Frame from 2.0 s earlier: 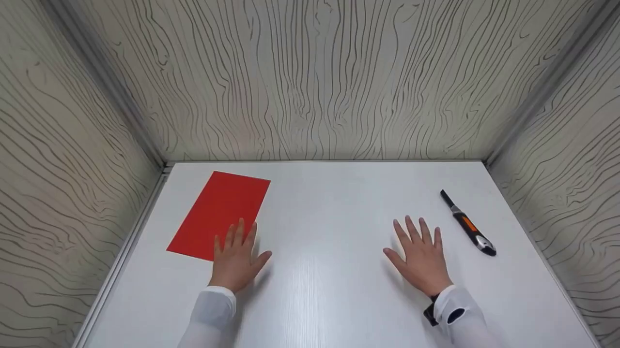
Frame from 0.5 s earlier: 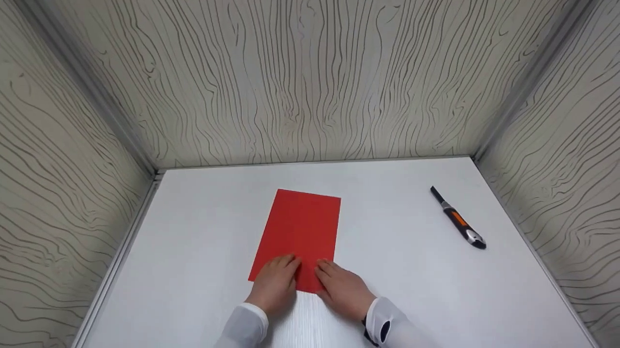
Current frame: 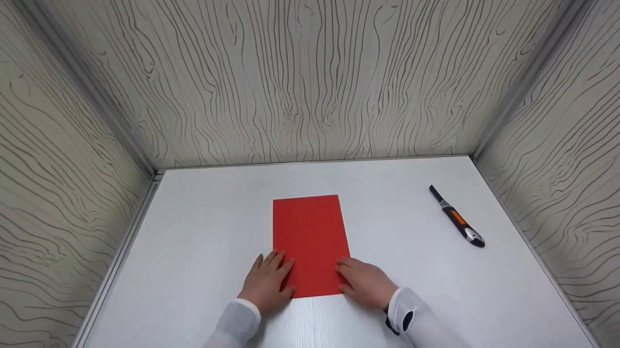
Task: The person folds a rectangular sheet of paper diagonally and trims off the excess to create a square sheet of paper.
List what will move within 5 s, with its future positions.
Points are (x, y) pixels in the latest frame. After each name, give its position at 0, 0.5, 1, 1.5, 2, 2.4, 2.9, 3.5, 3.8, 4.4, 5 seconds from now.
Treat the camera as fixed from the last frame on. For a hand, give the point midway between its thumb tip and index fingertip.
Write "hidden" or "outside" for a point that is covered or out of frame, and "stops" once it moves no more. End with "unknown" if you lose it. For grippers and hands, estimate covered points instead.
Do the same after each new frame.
red sheet of paper: (311, 244) (314, 246) (320, 249) (321, 257) (320, 257) (319, 251) (311, 244) stops
left hand: (301, 283) (319, 288) (329, 293) (321, 289) (322, 292) (316, 286) (310, 280) (308, 282) (307, 278) (302, 271) (302, 269)
right hand: (344, 285) (345, 277) (348, 281) (354, 291) (355, 296) (357, 280) (379, 266) (379, 270) (378, 265) stops

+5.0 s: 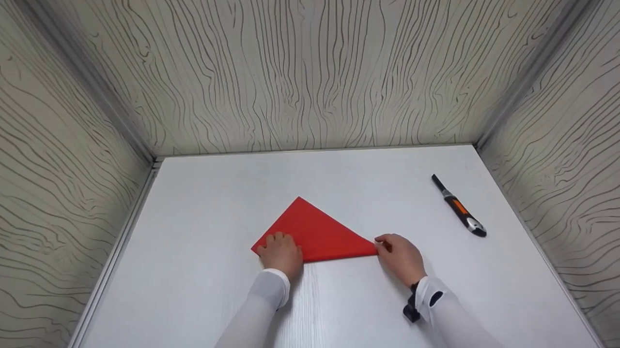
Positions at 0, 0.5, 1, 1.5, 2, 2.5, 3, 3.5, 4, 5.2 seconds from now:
left hand: (303, 257) (301, 259) (302, 258) (302, 257) (302, 258) (314, 262) (320, 258) stops
right hand: (383, 252) (383, 251) (383, 251) (383, 253) (379, 255) (380, 257) (380, 255) (371, 257) (374, 257) (339, 269)

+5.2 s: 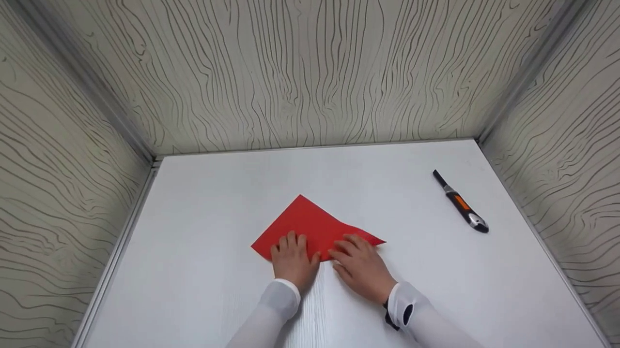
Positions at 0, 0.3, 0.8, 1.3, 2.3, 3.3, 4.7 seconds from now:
left hand: (319, 257) (318, 256) (319, 259) (333, 286) stops
right hand: (340, 266) (334, 274) (333, 277) (335, 276) (332, 281) (331, 279) (346, 274)

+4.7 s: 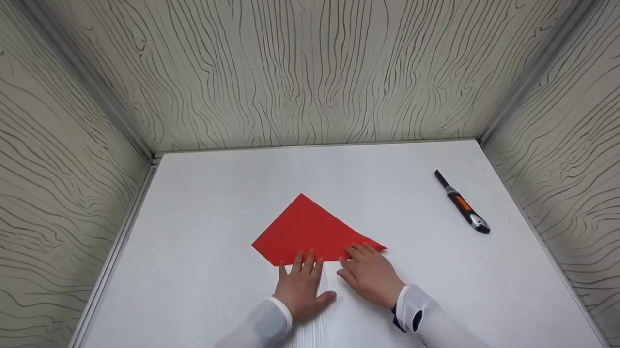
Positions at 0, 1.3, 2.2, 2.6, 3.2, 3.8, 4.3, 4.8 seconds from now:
right hand: (347, 274) (366, 272) (372, 271) (375, 270) (383, 270) (390, 270) stops

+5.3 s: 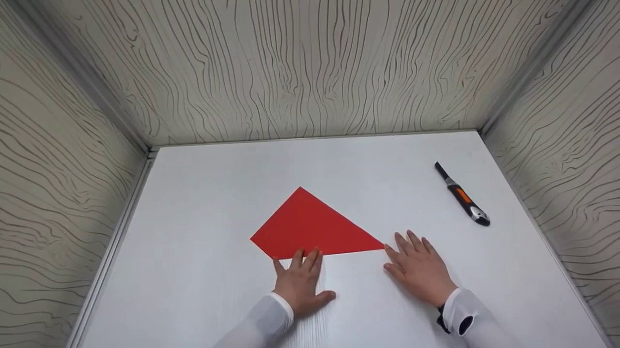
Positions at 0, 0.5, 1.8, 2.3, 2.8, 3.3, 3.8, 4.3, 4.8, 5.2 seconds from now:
red sheet of paper: (309, 227) (309, 227) (335, 233) (334, 234) (334, 231) (339, 224) (337, 213) stops
left hand: (335, 283) (336, 282) (341, 279) (340, 281) (339, 280) (319, 257) (313, 227) (310, 224) (305, 220) (302, 220)
right hand: (393, 265) (392, 266) (374, 232) (366, 227) (366, 222) (369, 220) (373, 212) (375, 211) (378, 214) (379, 215)

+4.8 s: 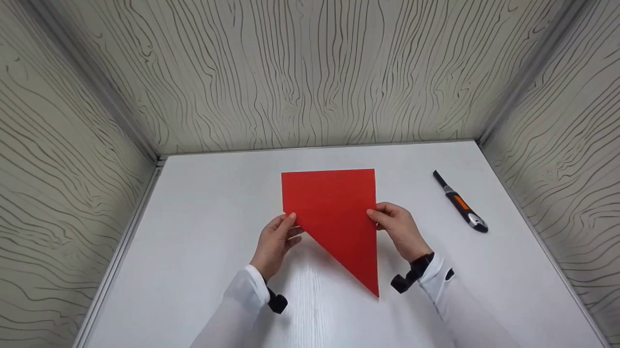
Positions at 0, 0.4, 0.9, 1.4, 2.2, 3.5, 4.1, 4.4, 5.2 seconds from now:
red sheet of paper: (336, 215) (338, 215) (339, 214) (339, 210) (337, 200) (342, 212) (343, 216) (344, 219) (344, 232)
left hand: (305, 224) (302, 223) (301, 223) (300, 222) (297, 213) (300, 217) (299, 218) (299, 216) (293, 218)
right hand: (375, 219) (377, 219) (380, 216) (383, 215) stops

